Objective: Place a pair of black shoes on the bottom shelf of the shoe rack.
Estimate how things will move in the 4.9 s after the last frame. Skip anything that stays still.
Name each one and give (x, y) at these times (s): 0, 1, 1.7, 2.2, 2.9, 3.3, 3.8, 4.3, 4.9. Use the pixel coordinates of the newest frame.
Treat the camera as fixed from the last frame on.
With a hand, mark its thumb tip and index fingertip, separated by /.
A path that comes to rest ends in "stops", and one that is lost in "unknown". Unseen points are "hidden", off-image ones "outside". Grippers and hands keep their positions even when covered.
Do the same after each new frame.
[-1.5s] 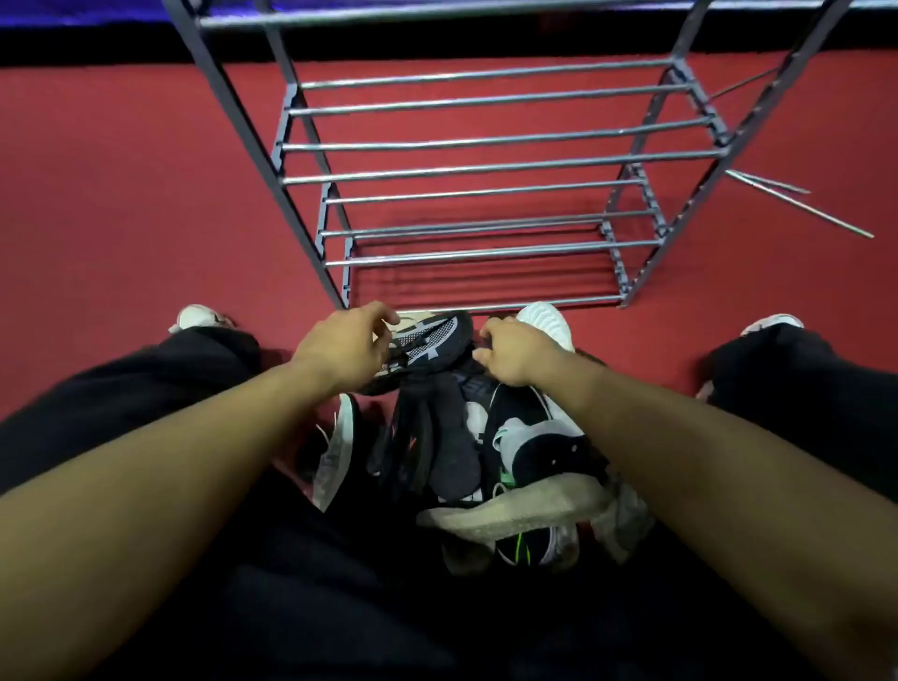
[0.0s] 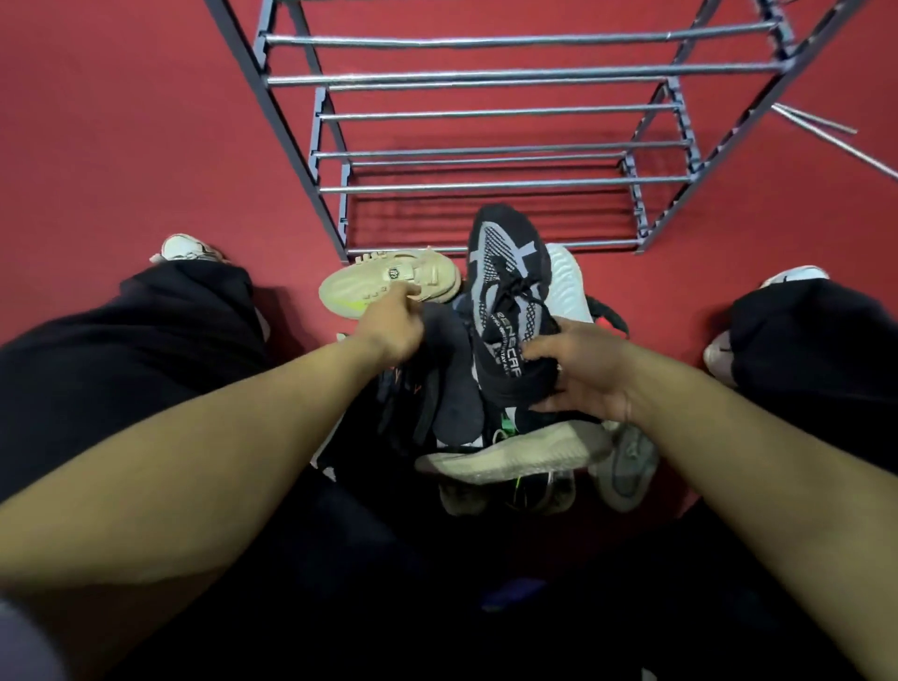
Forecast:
black sneaker with grey-white pattern: (508, 302) (560, 335) (580, 316) (577, 330) (597, 307) stops
black shoe with orange marks: (407, 393) (426, 342) (421, 393) (419, 428) (401, 357) (450, 365) (461, 430) (460, 385) (457, 366)
black shoe with orange marks: hidden (484, 312) (484, 312) (484, 312) (480, 313) (496, 258) (483, 314) (401, 333) (388, 316)
left hand: (425, 311)/(426, 304) (411, 235)/(396, 233) (431, 303)/(428, 282) (429, 362)/(396, 314) (432, 382)/(400, 365) (476, 358)/(455, 342) (474, 334)/(468, 344) (390, 362)/(400, 360) (381, 343)/(378, 349)
right hand: (518, 358)/(501, 341) (574, 387)/(561, 372) (594, 361)/(585, 347) (590, 350)/(598, 349) (512, 315)/(515, 314) (510, 253)/(510, 231) (515, 320)/(516, 327) (472, 393)/(508, 399) (478, 364)/(489, 371)

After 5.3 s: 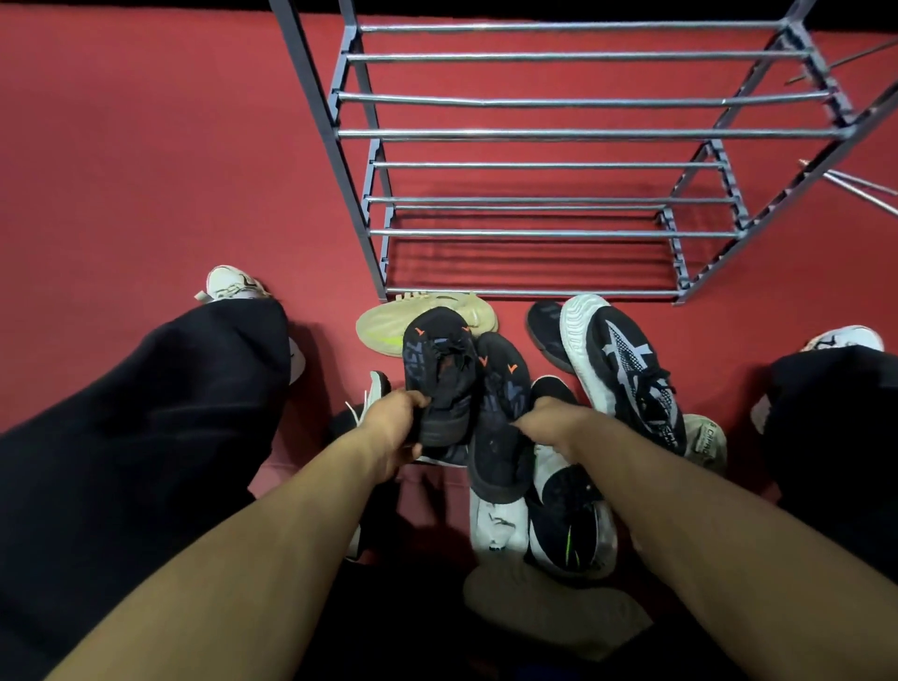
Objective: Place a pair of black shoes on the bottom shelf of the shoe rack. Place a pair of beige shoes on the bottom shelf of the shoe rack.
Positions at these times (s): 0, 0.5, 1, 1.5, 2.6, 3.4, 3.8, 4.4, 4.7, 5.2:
black shoe with orange marks: (500, 417) (533, 281) (490, 238) (486, 241) (486, 241) (478, 240) (487, 241) stops
black shoe with orange marks: (441, 376) (457, 276) (440, 241) (439, 242) (439, 242) (432, 233) (441, 244) stops
beige sneaker with lime stripe: (414, 322) (414, 322) (414, 322) (432, 319) (464, 334) (462, 352) (458, 352) (501, 338) (502, 374) (489, 370)
left hand: (428, 403)/(434, 404) (443, 307)/(450, 297) (427, 261)/(427, 263) (403, 319)/(381, 313) (418, 359)/(388, 342) (428, 280)/(413, 275) (425, 309)/(413, 314) (436, 345)/(434, 323) (489, 378)/(506, 418) (499, 413)/(496, 413)
right hand: (507, 431)/(514, 432) (547, 293)/(538, 298) (503, 243)/(500, 249) (513, 300)/(511, 310) (536, 316)/(532, 320) (488, 279)/(498, 264) (499, 310)/(513, 323) (548, 310)/(546, 287) (531, 432)/(520, 422) (546, 595)/(561, 597)

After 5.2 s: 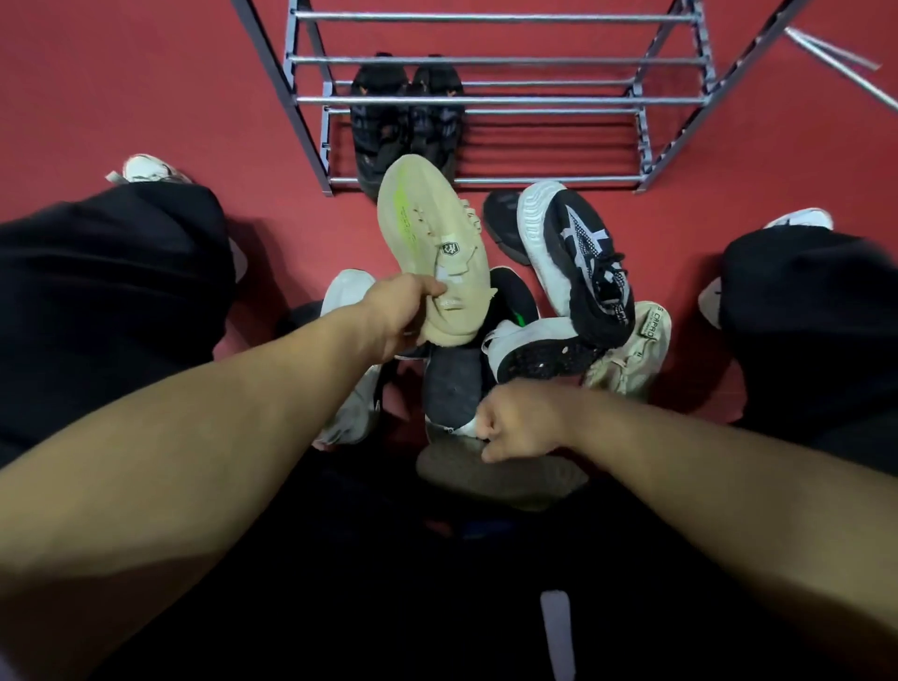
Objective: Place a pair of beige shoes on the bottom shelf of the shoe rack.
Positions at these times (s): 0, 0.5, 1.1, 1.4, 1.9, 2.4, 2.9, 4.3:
beige sneaker with lime stripe: (434, 250) (409, 247) (378, 203) (395, 231) (441, 211) (356, 192) (354, 156) (524, 120)
beige sneaker with lime stripe: (501, 475) (503, 440) (507, 391) (501, 295) (497, 256) (422, 227) (433, 201) (576, 129)
left hand: (442, 292)/(440, 292) (418, 286)/(418, 288) (375, 247)/(405, 227) (389, 270)/(427, 262) (417, 266)/(461, 263) (351, 247)/(397, 231) (335, 213)/(382, 198) (509, 160)/(499, 159)
right hand: (486, 455)/(501, 456) (443, 490)/(414, 467) (515, 308)/(469, 295) (556, 230)/(563, 185) (565, 169)/(540, 195) (497, 254)/(489, 267) (435, 239)/(423, 239) (595, 153)/(593, 155)

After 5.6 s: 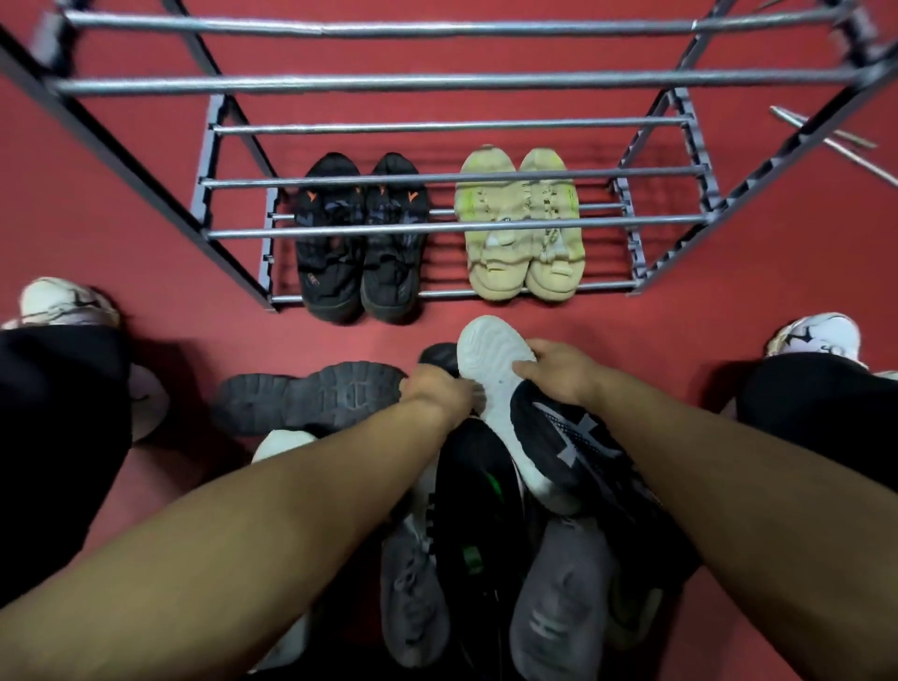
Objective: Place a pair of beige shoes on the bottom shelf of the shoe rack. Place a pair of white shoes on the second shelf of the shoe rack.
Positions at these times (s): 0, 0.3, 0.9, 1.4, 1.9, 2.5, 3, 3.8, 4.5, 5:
black sneaker with grey-white pattern: (596, 463) (599, 461) (599, 461) (606, 477) (490, 493) (342, 539) (279, 559) outside outside outside
white sneaker with black heel lettering: (505, 393) (505, 393) (505, 393) (505, 393) (513, 399) (520, 404) (504, 434) (470, 479) (473, 405) (447, 444)
white knit sneaker with green accents: (283, 541) (283, 541) (283, 541) (283, 541) (283, 541) (283, 541) (283, 541) (283, 541) (283, 541) (275, 563)
metal shoe rack: (456, 124) (456, 124) (465, 106) (471, 167) stops
left hand: (474, 383)/(453, 393) (362, 336)/(335, 307) (429, 308)/(415, 274) (426, 373)/(425, 351) (482, 459)/(487, 482) (385, 475)/(370, 456) (349, 451)/(360, 442) (347, 483)/(349, 479) (221, 516)/(217, 498) (272, 524)/(255, 530)
right hand: (513, 364)/(515, 357) (644, 303)/(687, 301) (687, 254)/(685, 254) (567, 438)/(599, 429) (448, 469)/(490, 440) (529, 478)/(580, 439) (490, 518)/(552, 435) (512, 531)/(509, 521) (501, 481)/(487, 474) (498, 497)/(485, 497)

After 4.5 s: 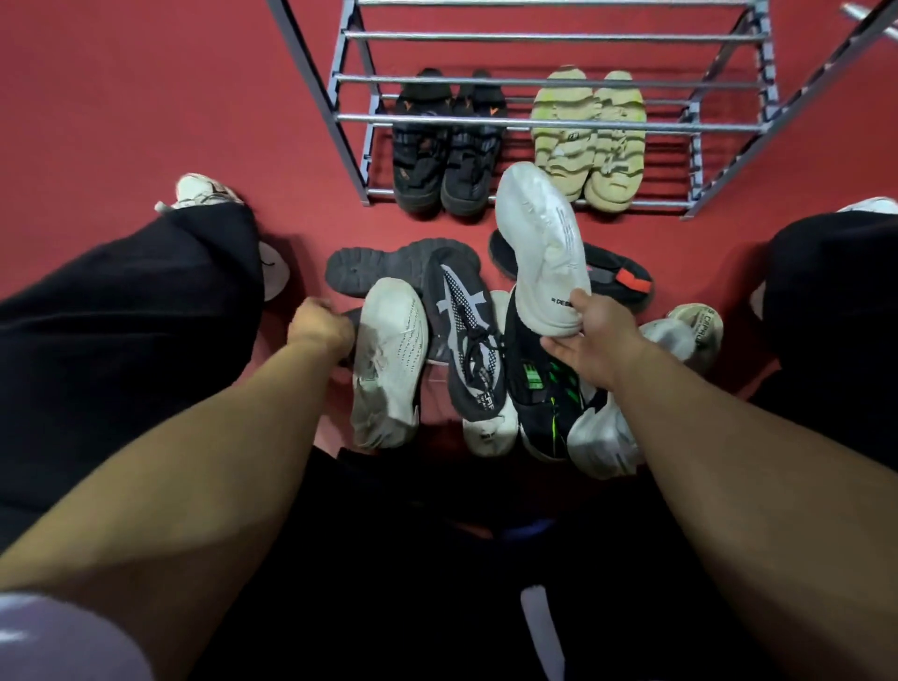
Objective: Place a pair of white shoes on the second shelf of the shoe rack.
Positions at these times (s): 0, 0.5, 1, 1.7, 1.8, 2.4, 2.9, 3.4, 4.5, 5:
white sneaker with black heel lettering: (542, 248) (519, 281) (565, 293) (558, 302) (559, 300) (560, 304) (565, 300) (563, 299) (537, 144) (473, 36)
white sneaker with black heel lettering: (491, 421) (491, 421) (491, 421) (491, 421) (498, 417) (497, 417) (488, 385) (416, 360) (435, 164) (395, 40)
white knit sneaker with green accents: (389, 362) (396, 352) (388, 290) (385, 297) stops
left hand: (354, 325)/(346, 320) (385, 340)/(369, 353) (397, 311)/(395, 306) (482, 429)/(464, 420) (513, 422)/(486, 419) (506, 430)/(509, 420) (476, 375)/(464, 382) (385, 350)/(381, 370) (404, 228)/(433, 205) (361, 91)/(387, 72)
right hand: (565, 295)/(552, 295) (562, 309)/(551, 312) (585, 333)/(579, 326) (557, 353)/(559, 350) (561, 352)/(563, 349) (563, 355)/(561, 355) (566, 350)/(567, 349) (574, 324)/(574, 334) (563, 210)/(555, 200) (487, 90)/(480, 87)

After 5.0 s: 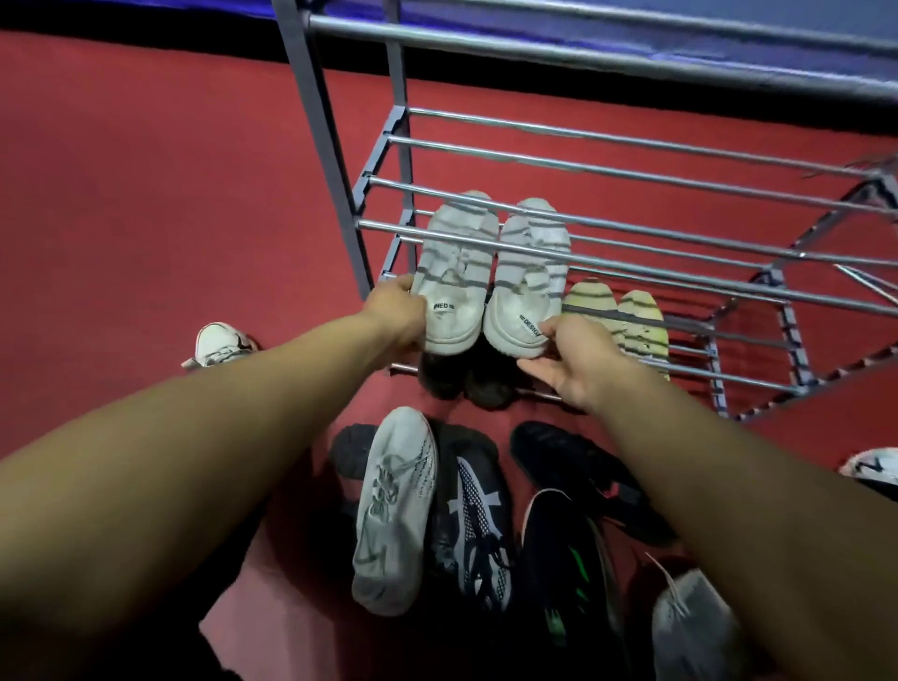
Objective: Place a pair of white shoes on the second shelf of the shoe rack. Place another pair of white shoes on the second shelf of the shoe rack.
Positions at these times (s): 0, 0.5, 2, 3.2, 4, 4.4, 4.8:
white sneaker with black heel lettering: (528, 278) (518, 276) (520, 298) stops
white sneaker with black heel lettering: (455, 274) (452, 266) (449, 292) stops
white knit sneaker with green accents: (695, 629) (695, 629) (665, 662) (529, 598) (530, 602) (527, 592) (529, 586)
left hand: (414, 313)/(442, 298) (425, 290)/(420, 305) outside/(652, 680) (582, 588)/(569, 606) (576, 608)/(574, 599) (555, 564)/(531, 551) (545, 575)/(563, 578)
right hand: (539, 330)/(531, 323) (523, 320)/(520, 337) outside (590, 546)/(598, 569) (610, 534)/(605, 543) (563, 558)/(569, 581) (570, 569)/(575, 581)

